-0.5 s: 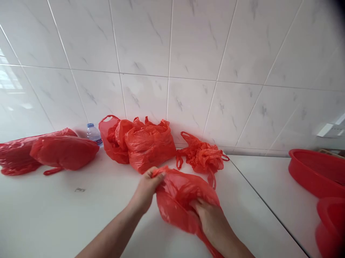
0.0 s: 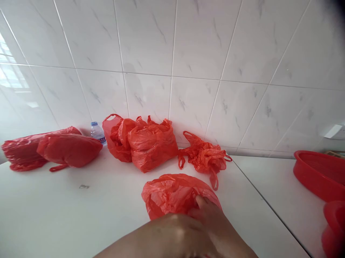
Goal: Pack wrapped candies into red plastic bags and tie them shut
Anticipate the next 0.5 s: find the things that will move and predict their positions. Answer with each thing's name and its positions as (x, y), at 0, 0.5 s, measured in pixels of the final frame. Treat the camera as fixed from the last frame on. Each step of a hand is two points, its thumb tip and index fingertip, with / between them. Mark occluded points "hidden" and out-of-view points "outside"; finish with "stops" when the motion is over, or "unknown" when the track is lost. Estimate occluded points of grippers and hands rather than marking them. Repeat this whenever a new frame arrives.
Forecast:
red plastic bag: (178, 196) (180, 217)
left hand: outside (168, 234)/(188, 222)

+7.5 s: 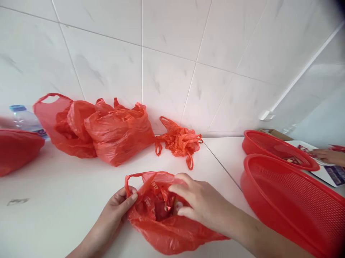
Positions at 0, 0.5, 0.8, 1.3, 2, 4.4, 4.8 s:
red plastic bag: (167, 216) (174, 207) (173, 187) (166, 189) (164, 202) outside outside
left hand: (139, 193)/(137, 198) (135, 177)/(132, 186) (113, 132)/(110, 132) (138, 155)/(148, 143) (162, 169)/(166, 175) (98, 201)/(106, 180) (150, 154)/(158, 151)
right hand: (184, 204)/(174, 196) (214, 212)/(220, 219) (237, 158)/(234, 162) (218, 130)/(203, 141) (175, 153)/(160, 159) (184, 154)/(189, 141) (152, 179)/(149, 182)

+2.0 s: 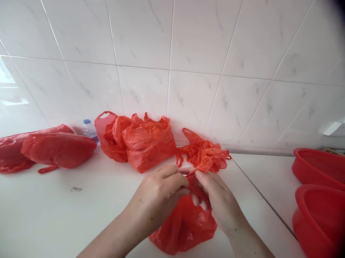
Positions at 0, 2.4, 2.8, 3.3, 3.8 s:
red plastic bag: (183, 222) (65, 191) stops
red plastic bag: hidden hidden (182, 171) (170, 178) (173, 183)
crumpled red plastic bag: (205, 154) (205, 154) (205, 154) (214, 158) (204, 149)
left hand: (183, 185)/(186, 193) (125, 203)/(133, 185) (172, 167)/(179, 163) (166, 182)/(165, 175) (172, 178)/(165, 180)
right hand: (196, 170)/(181, 173) (207, 170)/(213, 156) (173, 193)/(169, 195) (193, 171)/(197, 160) (198, 173)/(196, 173)

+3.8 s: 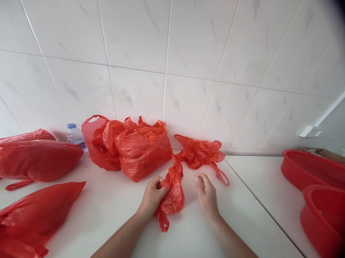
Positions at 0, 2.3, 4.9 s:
red plastic bag: (171, 192) (180, 228) (197, 248)
handful of wrapped candies: hidden (263, 165) (249, 191)
right hand: (196, 179)/(194, 179) (218, 251)/(204, 257) (250, 196)/(246, 190)

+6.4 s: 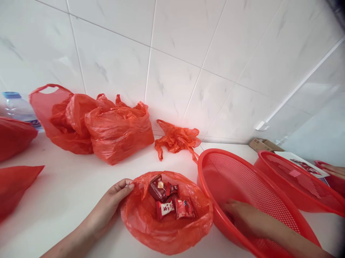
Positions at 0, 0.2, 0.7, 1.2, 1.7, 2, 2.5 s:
red plastic bag: (167, 214) (167, 214) (166, 214) (172, 213) (197, 224) (187, 235) (176, 218)
handful of wrapped candies: (171, 199) (171, 199) (171, 199) (165, 194) hidden hidden hidden
red and white wrapped candies: hidden (229, 188) (162, 214) (163, 210) hidden hidden hidden
left hand: (136, 185)/(134, 191) (136, 185)/(135, 191) (136, 184)/(135, 189) (134, 193)/(143, 190) (147, 162)/(139, 168) (173, 176)/(165, 186) (166, 181)/(168, 187)

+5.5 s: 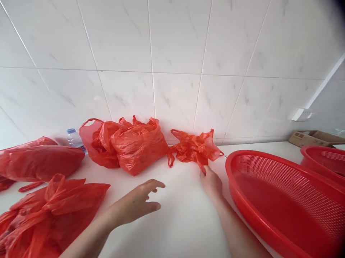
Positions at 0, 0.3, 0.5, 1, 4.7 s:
red plastic bag: (197, 152) (182, 171) (176, 186) (165, 175) (180, 224)
crumpled red plastic bag: (189, 145) (199, 166) (200, 162) (209, 157) (206, 159)
right hand: (202, 172)/(200, 167) (173, 190)/(168, 184) (185, 176)/(184, 169) (195, 170)/(199, 161) (203, 226)/(193, 219)

